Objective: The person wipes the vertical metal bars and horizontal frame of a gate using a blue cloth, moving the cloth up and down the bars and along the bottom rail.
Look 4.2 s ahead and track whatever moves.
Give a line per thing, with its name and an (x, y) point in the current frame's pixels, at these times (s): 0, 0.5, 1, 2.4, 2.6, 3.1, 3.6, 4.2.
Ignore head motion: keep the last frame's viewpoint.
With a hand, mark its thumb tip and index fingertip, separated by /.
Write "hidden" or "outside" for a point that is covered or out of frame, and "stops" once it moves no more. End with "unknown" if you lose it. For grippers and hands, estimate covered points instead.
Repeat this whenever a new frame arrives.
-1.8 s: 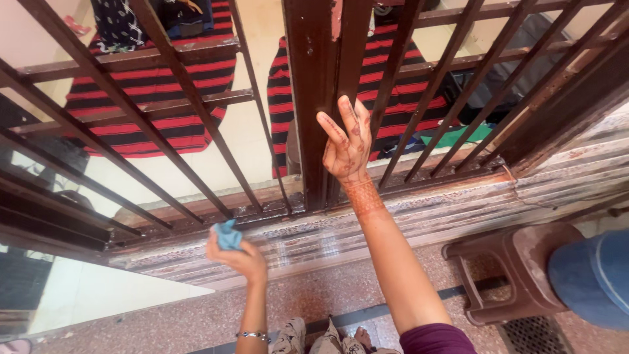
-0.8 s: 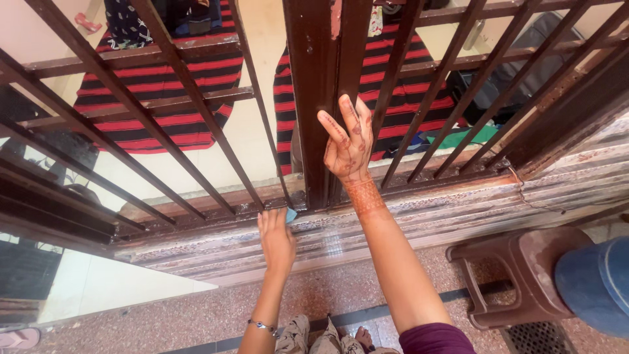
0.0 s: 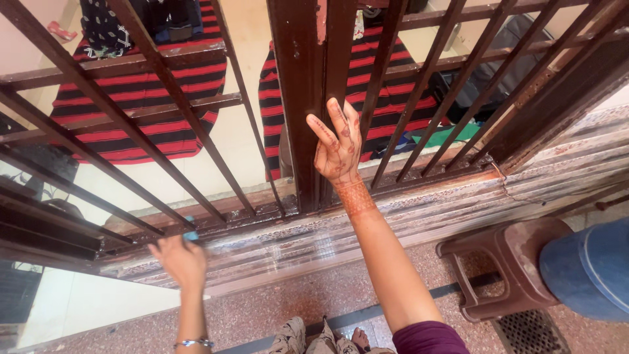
blue cloth: (191, 236) (157, 227) hidden (160, 247) (178, 241) (222, 229) (275, 215) (268, 222)
left hand: (185, 245)/(190, 244) (163, 240)/(158, 239) (243, 226)/(247, 231) (154, 237)/(138, 228) (158, 235)/(140, 240) (224, 221)/(201, 214) (277, 215)/(272, 215) (264, 227)/(266, 217)

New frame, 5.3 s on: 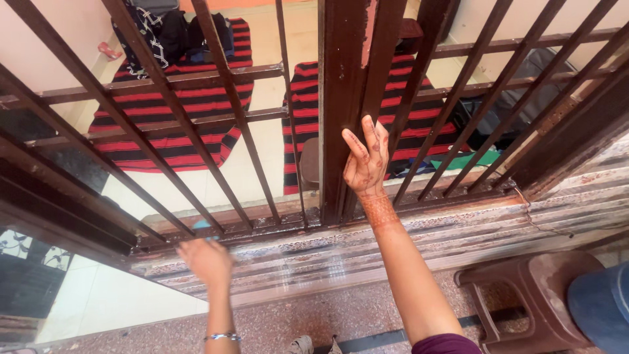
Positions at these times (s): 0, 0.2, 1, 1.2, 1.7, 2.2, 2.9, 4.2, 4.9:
blue cloth: (208, 237) (248, 234) (300, 229) (283, 221) (197, 137) (218, 184) (242, 217) (222, 220) (190, 195)
left hand: (211, 238)/(201, 244) (251, 231)/(240, 236) (295, 236)/(297, 221) (280, 224)/(286, 208) (200, 134)/(171, 115) (226, 174)/(213, 166) (250, 221)/(234, 213) (208, 199)/(211, 204) (193, 191)/(169, 180)
right hand: (356, 146)/(346, 130) (355, 145)/(344, 130) (357, 147)/(345, 130) (358, 148)/(347, 131) (361, 148)/(352, 132) (359, 149)/(349, 133) (356, 179)/(364, 166) (318, 130)/(316, 127) (322, 130)/(316, 130)

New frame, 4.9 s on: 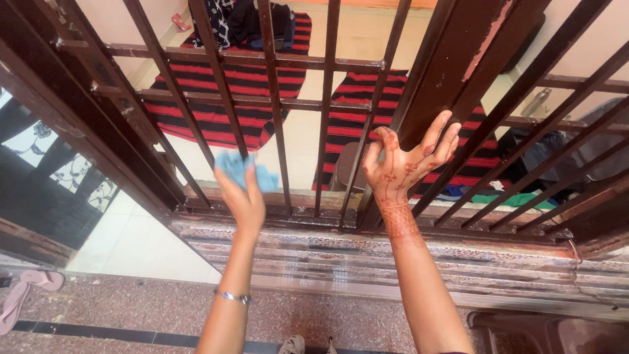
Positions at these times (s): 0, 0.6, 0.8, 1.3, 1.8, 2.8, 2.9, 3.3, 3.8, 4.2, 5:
blue cloth: (246, 171) (260, 165) (264, 185) (268, 209) (212, 138) (234, 195) (238, 201) (240, 204) (216, 144) (238, 192) (165, 134)
left hand: (249, 168)/(230, 153) (250, 147)/(250, 154) (258, 170)/(255, 175) (263, 201)/(251, 196) (184, 127)/(184, 119) (223, 177)/(219, 183) (229, 185)/(223, 191) (234, 188)/(224, 185) (200, 126)/(195, 126) (230, 182)/(222, 181) (156, 121)/(138, 116)
right hand: (387, 133)/(381, 132) (388, 132)/(381, 132) (385, 132)/(381, 132) (388, 132)/(383, 132) (387, 136)/(381, 135) (386, 142)/(380, 140) (381, 150)/(378, 150) (372, 165)/(373, 170) stops

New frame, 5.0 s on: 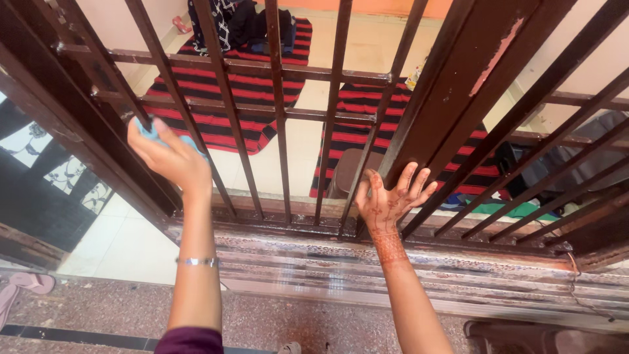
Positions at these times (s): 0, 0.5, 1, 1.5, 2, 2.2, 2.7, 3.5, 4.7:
blue cloth: (165, 138) (187, 165) (215, 206) (176, 147) (194, 183) (200, 194) (203, 217) (149, 156) (114, 177)
left hand: (157, 125)/(138, 120) (172, 146)/(167, 149) (207, 187)/(193, 185) (157, 115)/(153, 116) (179, 155)/(182, 161) (188, 172)/(193, 177) (200, 208)/(186, 197) (134, 136)/(127, 129) (96, 168)/(73, 154)
right hand: (372, 173)/(369, 175) (372, 175)/(369, 176) (369, 173)/(379, 166) (340, 150)/(344, 144) (348, 149)/(345, 150) (348, 150)/(345, 150) (346, 149)/(346, 148) (347, 149)/(348, 149) (349, 145)/(347, 144)

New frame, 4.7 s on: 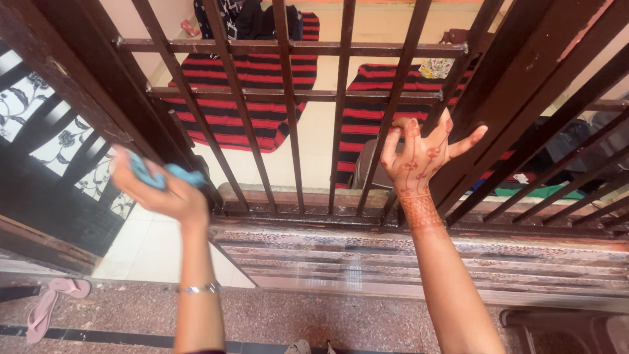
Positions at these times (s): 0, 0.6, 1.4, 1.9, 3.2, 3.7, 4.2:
blue cloth: (162, 174) (176, 179) (225, 192) (239, 194) (272, 200) (279, 208) (293, 202)
left hand: (145, 166)/(123, 152) (173, 174)/(144, 167) (223, 203)/(217, 188) (237, 208)/(233, 194) (268, 215)/(269, 200) (281, 225)/(284, 206) (297, 216)/(297, 201)

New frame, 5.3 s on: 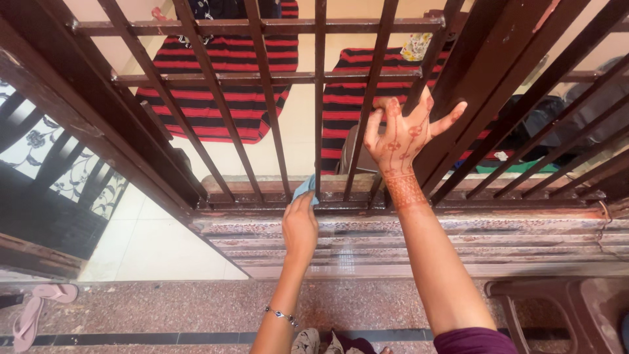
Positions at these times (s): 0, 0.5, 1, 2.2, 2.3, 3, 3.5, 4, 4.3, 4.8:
blue cloth: (306, 191) (319, 197) (329, 199) (342, 206) (330, 209) (255, 206) (331, 229) (312, 207) (261, 207) (231, 207)
left hand: (309, 206)/(311, 191) (325, 214)/(328, 194) (336, 216)/(337, 194) (337, 224)/(346, 207) (325, 222)/(332, 207) (262, 210)/(258, 209) (357, 213)/(360, 206) (311, 218)/(315, 203) (258, 218)/(261, 204) (239, 214)/(235, 205)

